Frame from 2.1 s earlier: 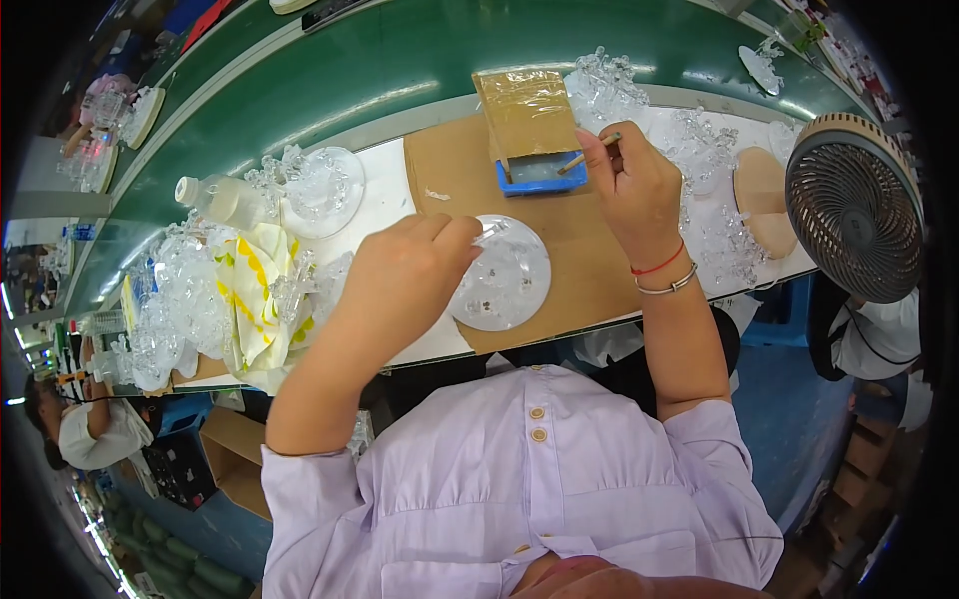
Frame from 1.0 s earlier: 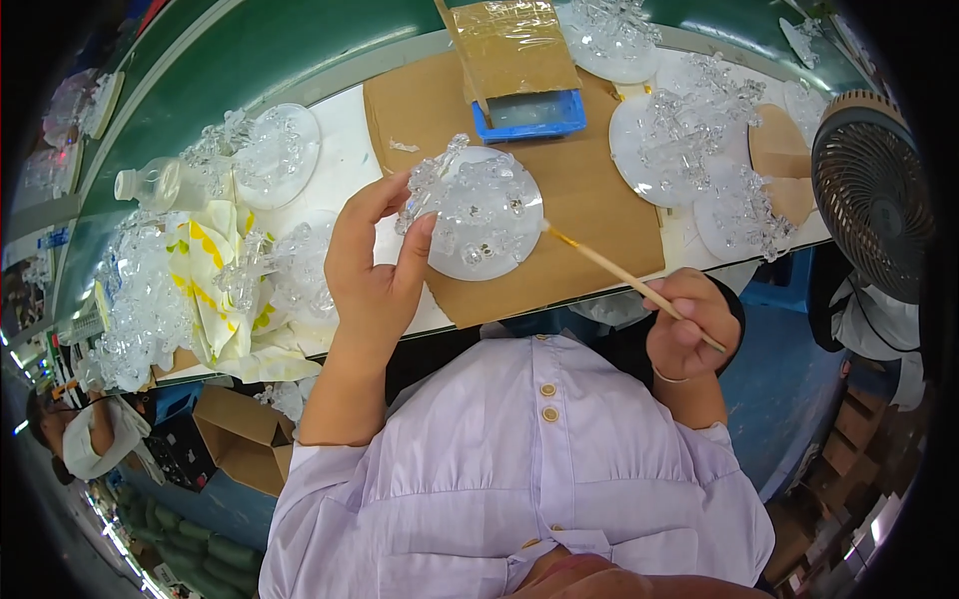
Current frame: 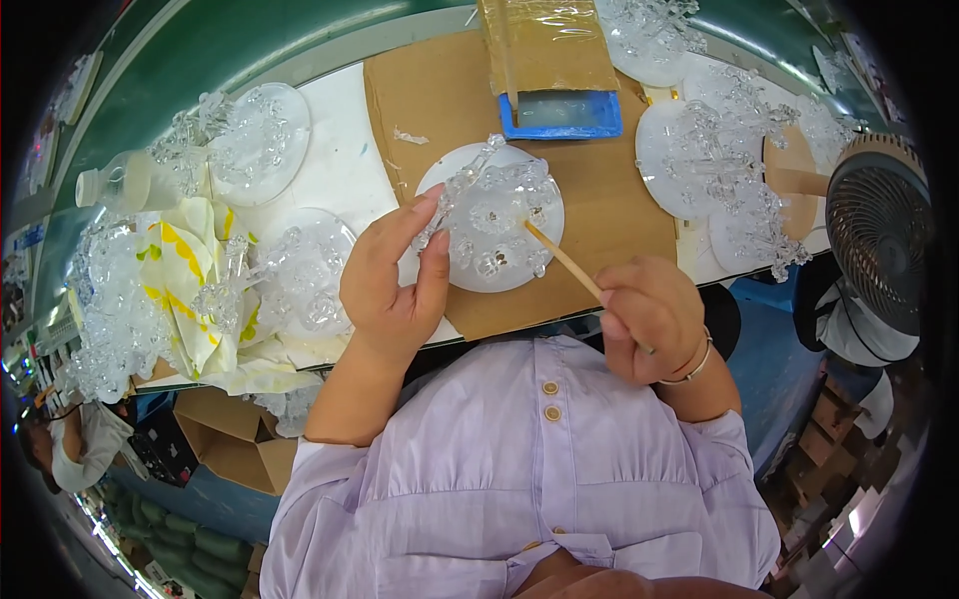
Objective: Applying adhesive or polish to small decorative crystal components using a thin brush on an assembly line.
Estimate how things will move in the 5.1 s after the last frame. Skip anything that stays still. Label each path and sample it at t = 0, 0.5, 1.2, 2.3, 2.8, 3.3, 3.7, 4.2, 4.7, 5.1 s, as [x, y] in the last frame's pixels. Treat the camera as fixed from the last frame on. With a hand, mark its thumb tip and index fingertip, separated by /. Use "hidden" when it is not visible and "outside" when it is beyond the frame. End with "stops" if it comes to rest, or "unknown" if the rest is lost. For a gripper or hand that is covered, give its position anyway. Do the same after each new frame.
thin wooden brush: [586, 280] [577, 238] [514, 284] [585, 211] [519, 216] [546, 224] [598, 226] [618, 208] [644, 205] [649, 244]
left hand: [438, 232]/[422, 200] [445, 226]/[437, 195] [449, 225]/[441, 194] [448, 225]/[440, 191] [452, 222]/[444, 188] [451, 219]/[447, 188] [452, 218]/[449, 188] [448, 225]/[445, 196] [428, 225]/[419, 201] [410, 225]/[397, 199]
right hand: [595, 310]/[609, 291] [599, 235]/[603, 225] [522, 331]/[544, 314] [638, 227]/[629, 208] [508, 217]/[531, 201] [552, 221]/[569, 218] [607, 220]/[619, 220] [619, 205]/[626, 198] [670, 206]/[663, 196] [679, 256]/[671, 239]

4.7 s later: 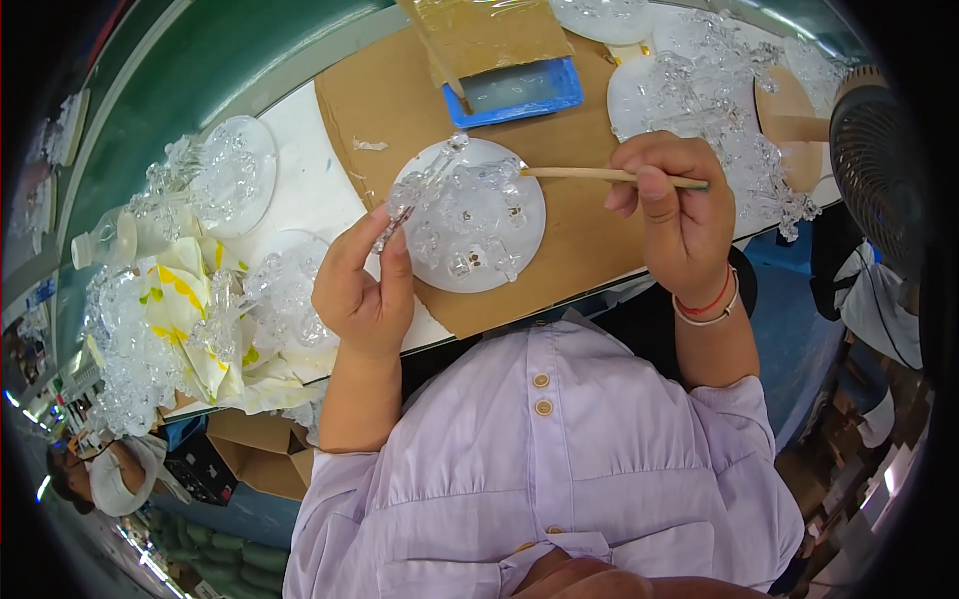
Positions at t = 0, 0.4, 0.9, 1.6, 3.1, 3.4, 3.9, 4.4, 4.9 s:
thin wooden brush: [614, 175] [628, 217] [635, 224] [633, 99] [616, 198] [617, 260] [579, 281] [617, 272] [599, 288]
left hand: [397, 232]/[380, 211] [379, 234]/[360, 212] [374, 234]/[356, 211] [372, 232]/[349, 210] [363, 230]/[339, 205] [363, 226]/[343, 202] [366, 225]/[344, 203] [367, 225]/[346, 201] [365, 216]/[346, 192]
right hand: [643, 172]/[635, 162] [663, 227]/[653, 209] [664, 233]/[656, 216] [649, 93]/[654, 87] [637, 198]/[638, 189] [635, 270]/[640, 262] [591, 295]/[600, 289] [635, 282]/[637, 278] [611, 297]/[615, 299]

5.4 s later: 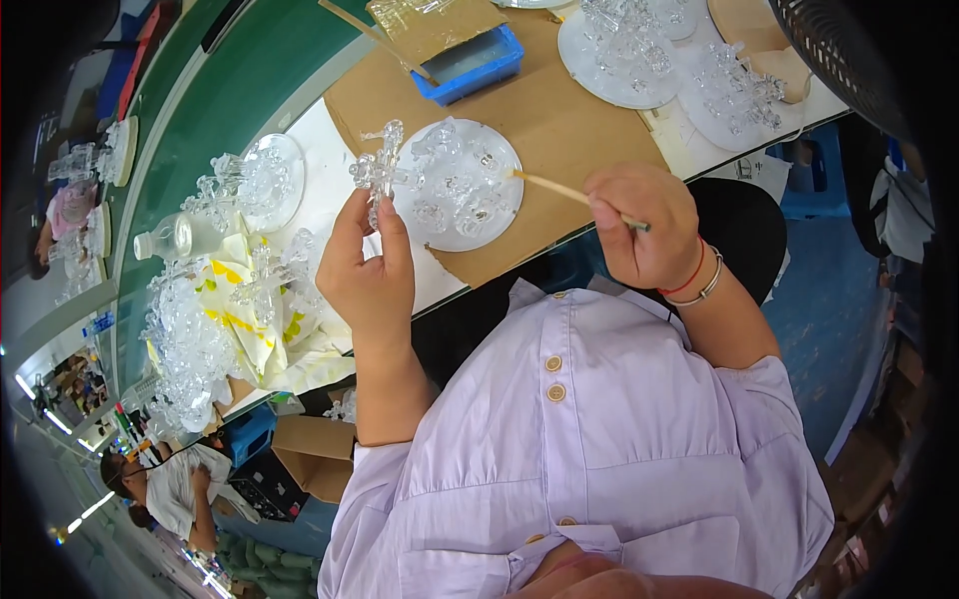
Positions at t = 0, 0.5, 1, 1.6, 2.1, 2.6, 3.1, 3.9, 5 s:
thin wooden brush: [580, 196] [584, 201] [557, 260] [565, 258] [599, 185] [529, 34] [614, 104] [559, 204] [582, 166]
crystal ornament on white round base: [442, 183] [445, 190] [446, 192] [447, 203] [441, 205] [445, 184] [442, 183] [448, 182] hidden
left hand: [387, 202]/[364, 190] [371, 203]/[362, 149] [356, 197]/[363, 163] [364, 229]/[358, 199] [370, 244]/[357, 221] [415, 230]/[388, 210] [413, 235]/[386, 208] [404, 241]/[382, 213] unknown
right hand: [596, 200]/[596, 198] [600, 203]/[602, 200] [569, 260]/[576, 260] [579, 256]/[586, 259] [620, 189]/[621, 180] [524, 21]/[542, 16] [648, 111]/[664, 101] [570, 210]/[583, 203] [595, 174]/[607, 167]

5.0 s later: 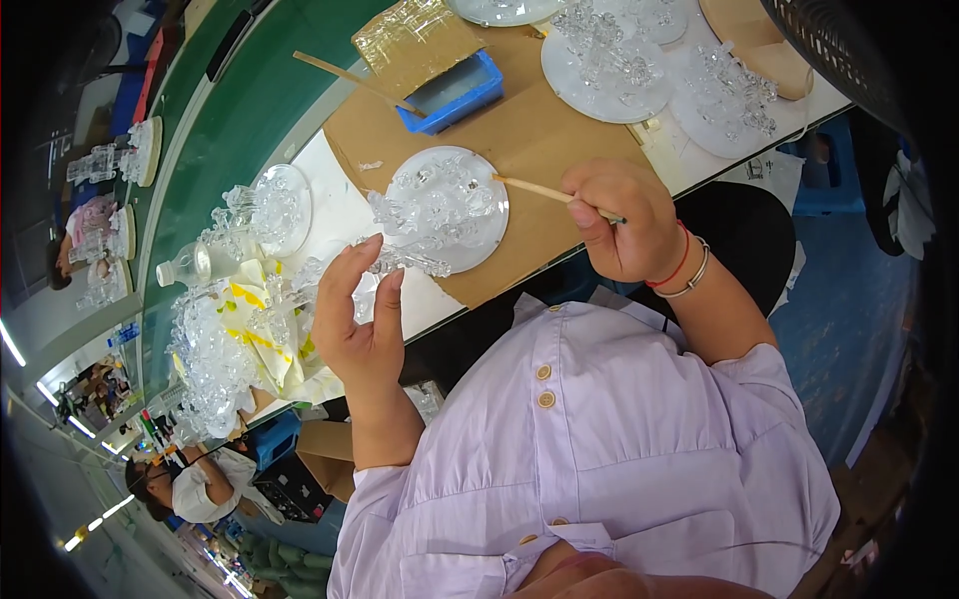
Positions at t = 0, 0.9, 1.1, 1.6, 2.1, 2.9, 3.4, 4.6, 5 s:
thin wooden brush: [559, 196] [564, 233] [567, 215] [567, 246] [549, 226] [543, 244] [563, 220] [579, 205] [490, 57]
crystal ornament on white round base: hidden [443, 226] [445, 230] [446, 233] [447, 224] [448, 218] [447, 217] [453, 197] [446, 197]
right hand: [573, 202]/[582, 195] [580, 232]/[586, 230] [581, 219]/[588, 216] [578, 251]/[587, 247] [559, 246]/[568, 240] [556, 252]/[565, 248] [577, 223]/[584, 220] [603, 213]/[610, 203] [493, 41]/[507, 33]

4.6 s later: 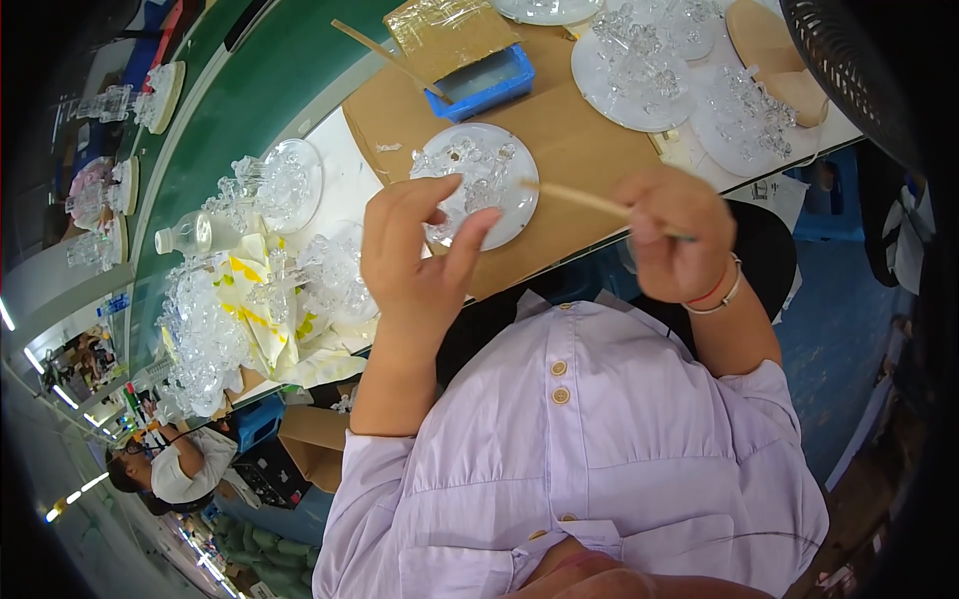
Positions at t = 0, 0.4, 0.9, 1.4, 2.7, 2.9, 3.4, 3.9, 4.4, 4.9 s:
thin wooden brush: [607, 205] [535, 52] [517, 53] [583, 88] [567, 183] [567, 229] [571, 206] [578, 214] [577, 228] [584, 229]
crystal ornament on white round base: [478, 186] [469, 186] [460, 189] [460, 190] [462, 188] [461, 189] [458, 191] [459, 191] [465, 196] [468, 197]
left hand: [484, 209]/[453, 187] [479, 253]/[454, 205] [485, 251]/[454, 214] [488, 242]/[455, 208] [476, 250]/[445, 203] [466, 251]/[435, 204] [442, 248]/[430, 220] [442, 237]/[433, 220] [459, 243]/[448, 227] [461, 246]/[451, 231]
right hand: [629, 216]/[637, 206] [540, 36]/[555, 32] [516, 44]/[527, 33] [618, 87]/[619, 78] [589, 195]/[591, 187] [593, 241]/[592, 237] [594, 220]/[592, 212] [601, 226]/[600, 220] [601, 232]/[602, 225] [611, 235]/[610, 229]

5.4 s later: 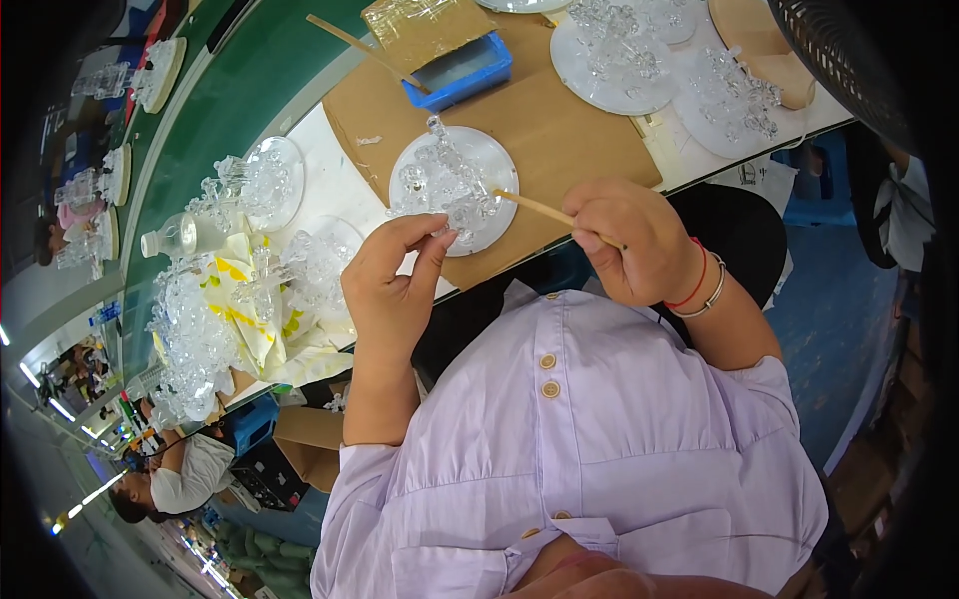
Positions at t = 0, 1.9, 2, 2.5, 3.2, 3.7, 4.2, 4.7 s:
thin wooden brush: [562, 217] [578, 227] [578, 224] [585, 222] [588, 238] [561, 267] [575, 267] [583, 261]
crystal ornament on white round base: [453, 187] [462, 191] [462, 191] [463, 192] [470, 191] [472, 195] [478, 208] [478, 208]
left hand: [447, 235]/[438, 220] [470, 235]/[459, 222] [470, 235]/[459, 222] [473, 233]/[462, 220] [481, 228]/[470, 215] [487, 227]/[474, 215] [453, 217]/[430, 198] [456, 171]/[478, 135]
right hand: [580, 227]/[579, 219] [600, 230]/[598, 224] [599, 228]/[596, 221] [610, 220]/[607, 218] [614, 250]/[615, 248] [580, 280]/[583, 280] [591, 275]/[605, 270] [598, 263]/[609, 264]

